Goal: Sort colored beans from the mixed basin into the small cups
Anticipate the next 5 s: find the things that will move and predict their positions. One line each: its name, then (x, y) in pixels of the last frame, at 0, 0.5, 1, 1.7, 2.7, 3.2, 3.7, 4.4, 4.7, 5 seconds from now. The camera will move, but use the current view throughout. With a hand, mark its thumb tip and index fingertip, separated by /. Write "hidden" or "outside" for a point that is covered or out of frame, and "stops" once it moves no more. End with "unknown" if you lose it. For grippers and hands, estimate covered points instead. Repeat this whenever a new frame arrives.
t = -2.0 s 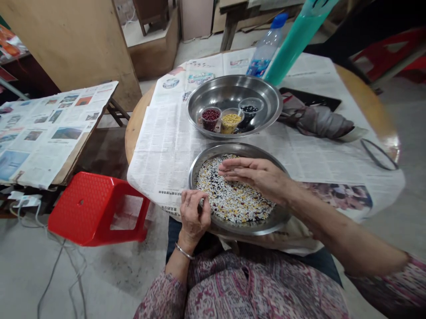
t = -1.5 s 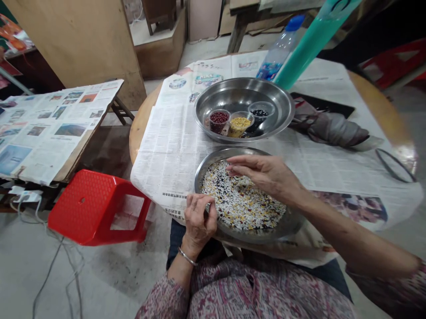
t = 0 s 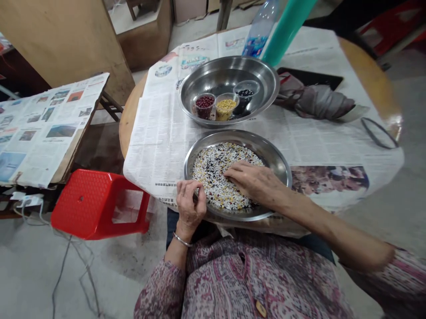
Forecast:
right hand: (232, 178)/(226, 182) (243, 171)/(231, 168) (245, 174)/(238, 176) (234, 174)/(227, 176) (236, 172)/(230, 173) (211, 97)/(203, 100) (213, 109)/(209, 119) (227, 173)/(225, 178) (227, 172)/(223, 176) (225, 169)/(224, 173)

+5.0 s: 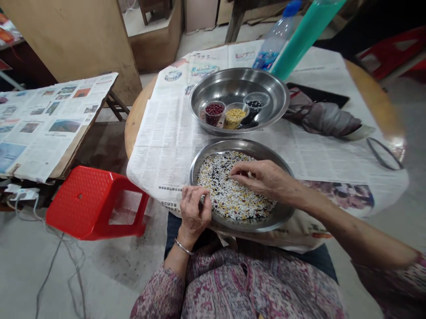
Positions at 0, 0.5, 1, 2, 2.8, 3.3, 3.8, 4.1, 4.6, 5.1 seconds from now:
steel basin of mixed beans: (242, 185) (243, 186) (242, 185) (245, 186) (246, 182) (252, 182) stops
left hand: (206, 195)/(210, 194) (205, 195)/(209, 193) (206, 195)/(210, 193) (206, 194)/(210, 194) (227, 208)/(231, 193) (252, 169)/(261, 168) (241, 183)/(247, 178) (255, 213)/(260, 213) (251, 200)/(258, 195) (217, 162)/(227, 160)
right hand: (232, 176)/(231, 180) (224, 104)/(222, 106) (251, 171)/(249, 172) (235, 191)/(228, 192) (275, 190)/(267, 190) (286, 189)/(273, 177) (281, 190)/(274, 178) stops

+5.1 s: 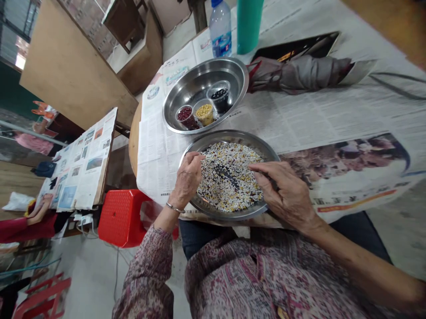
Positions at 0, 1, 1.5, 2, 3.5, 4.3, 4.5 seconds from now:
left hand: (199, 163)/(206, 159) (254, 181)/(252, 154) (230, 193)/(237, 194) (237, 186)/(245, 186) (238, 190)/(244, 188) (210, 159)/(212, 159) (219, 171)/(215, 167)

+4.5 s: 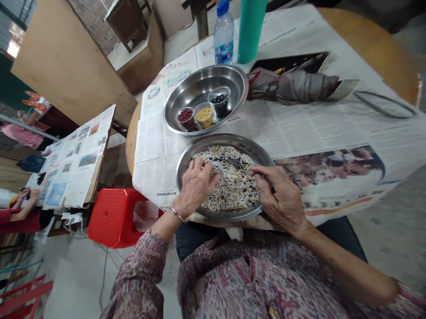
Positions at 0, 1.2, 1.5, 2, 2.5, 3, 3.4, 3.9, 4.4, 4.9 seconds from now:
steel basin of mixed beans: (226, 177) (225, 178) (226, 178) (224, 180) (221, 182) (218, 182) stops
left hand: (217, 173)/(213, 169) (221, 174)/(223, 176) (211, 174)/(214, 177) (204, 192)/(207, 194) (198, 199)/(207, 197) (195, 199)/(201, 196) stops
right hand: (256, 177)/(247, 170) (256, 178)/(245, 171) (255, 178)/(245, 171) (245, 182)/(242, 179) unknown

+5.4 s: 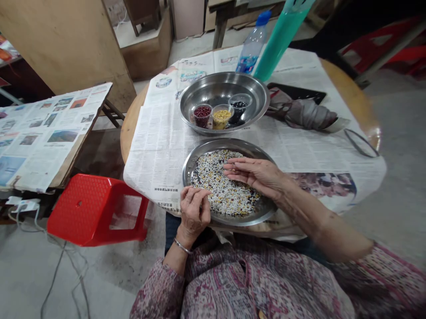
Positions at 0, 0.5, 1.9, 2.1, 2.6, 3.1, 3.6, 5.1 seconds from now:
right hand: (231, 165)/(228, 162) (229, 165)/(227, 163) (225, 173)/(230, 173) (225, 177)/(230, 174) (228, 167)/(225, 169) (235, 155)/(230, 154) (220, 93)/(215, 106) (208, 177)/(208, 178)

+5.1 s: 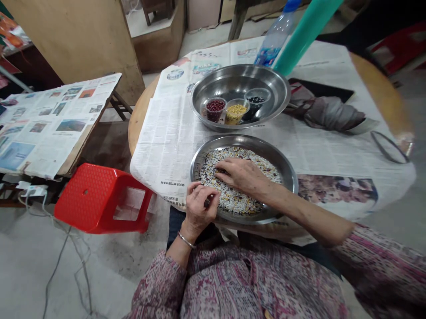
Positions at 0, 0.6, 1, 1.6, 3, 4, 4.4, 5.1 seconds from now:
small bunch of yellow beans: hidden hidden hidden (251, 182) (258, 170) (270, 128) hidden hidden
right hand: (216, 173)/(216, 174) (224, 167)/(227, 169) unknown

